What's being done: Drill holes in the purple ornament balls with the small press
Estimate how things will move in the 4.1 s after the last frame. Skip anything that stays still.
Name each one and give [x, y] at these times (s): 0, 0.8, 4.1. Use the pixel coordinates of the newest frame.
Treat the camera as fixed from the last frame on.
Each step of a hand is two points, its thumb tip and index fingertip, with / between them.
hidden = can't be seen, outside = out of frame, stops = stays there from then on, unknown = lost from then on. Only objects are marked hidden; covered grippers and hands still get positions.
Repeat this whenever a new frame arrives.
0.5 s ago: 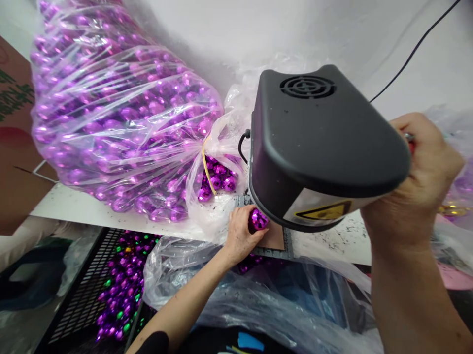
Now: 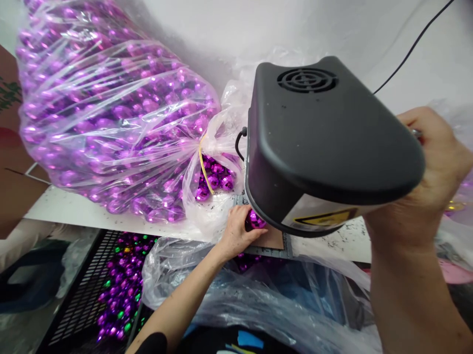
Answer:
left hand: [267, 229]/[260, 211] [266, 228]/[262, 216] [231, 194]/[235, 184]
right hand: [382, 121]/[361, 147] [393, 124]/[361, 149] [382, 140]/[368, 155]

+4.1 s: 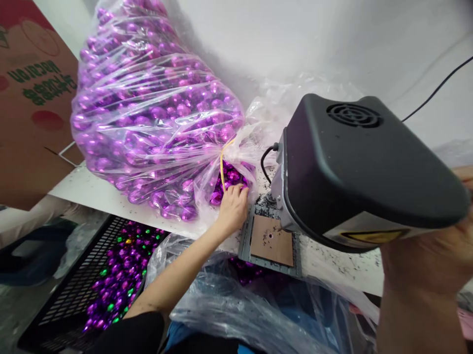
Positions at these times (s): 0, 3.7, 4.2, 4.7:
purple ornament ball: hidden [271, 239] [239, 272] hidden
left hand: [246, 202]/[251, 193] [279, 251]/[272, 230] [241, 286]/[241, 262] [218, 202]/[221, 193]

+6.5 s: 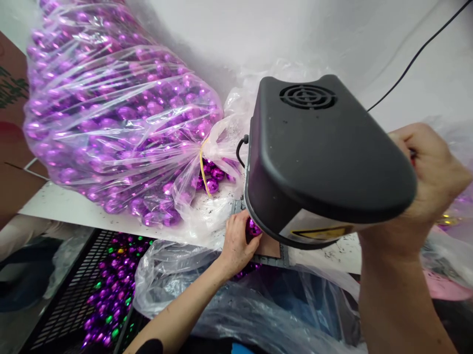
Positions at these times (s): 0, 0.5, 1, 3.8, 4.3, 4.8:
red-handled drill press lever: [412, 156] [412, 155] [411, 157] [420, 167] [413, 163] [406, 160]
purple ornament ball: [253, 227] [249, 225] [256, 229] [260, 230] [232, 273] hidden
left hand: [258, 236]/[259, 219] [259, 231]/[250, 214] [263, 236]/[259, 220] [267, 235]/[264, 219] [243, 279]/[239, 262] [232, 300]/[237, 288]
right hand: [386, 138]/[366, 164] [388, 136]/[372, 167] [389, 134]/[369, 166] [385, 145]/[363, 167] [368, 141]/[356, 157] [367, 141]/[357, 158]

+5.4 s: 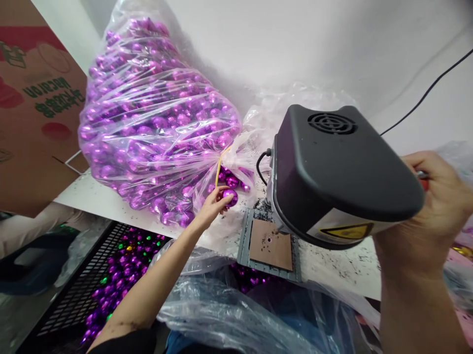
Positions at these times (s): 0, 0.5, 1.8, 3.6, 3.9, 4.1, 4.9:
red-handled drill press lever: [423, 180] [423, 182] [438, 198] hidden hidden hidden [420, 184]
purple ornament ball: [230, 198] [259, 236] [276, 239] [276, 237] [269, 237] [252, 284] hidden
left hand: [233, 196]/[232, 190] [261, 229]/[261, 227] [283, 245]/[280, 237] [284, 247]/[280, 230] [280, 247]/[274, 228] [269, 306]/[264, 269] [237, 184]/[237, 176]
right hand: [380, 164]/[376, 176] [382, 162]/[376, 179] [403, 174]/[383, 191] unknown

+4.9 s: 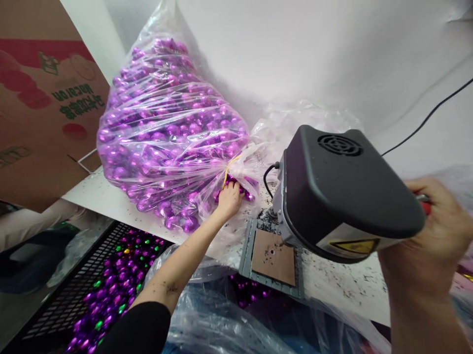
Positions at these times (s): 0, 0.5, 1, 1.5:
purple ornament ball: hidden [240, 206] [260, 243] [263, 249]
left hand: [242, 193]/[243, 184] [245, 207]/[244, 197] [253, 232]/[263, 236] [265, 251]/[261, 236]
right hand: [380, 190]/[377, 193] [379, 187]/[377, 193] [382, 183]/[379, 193] [388, 182]/[384, 193]

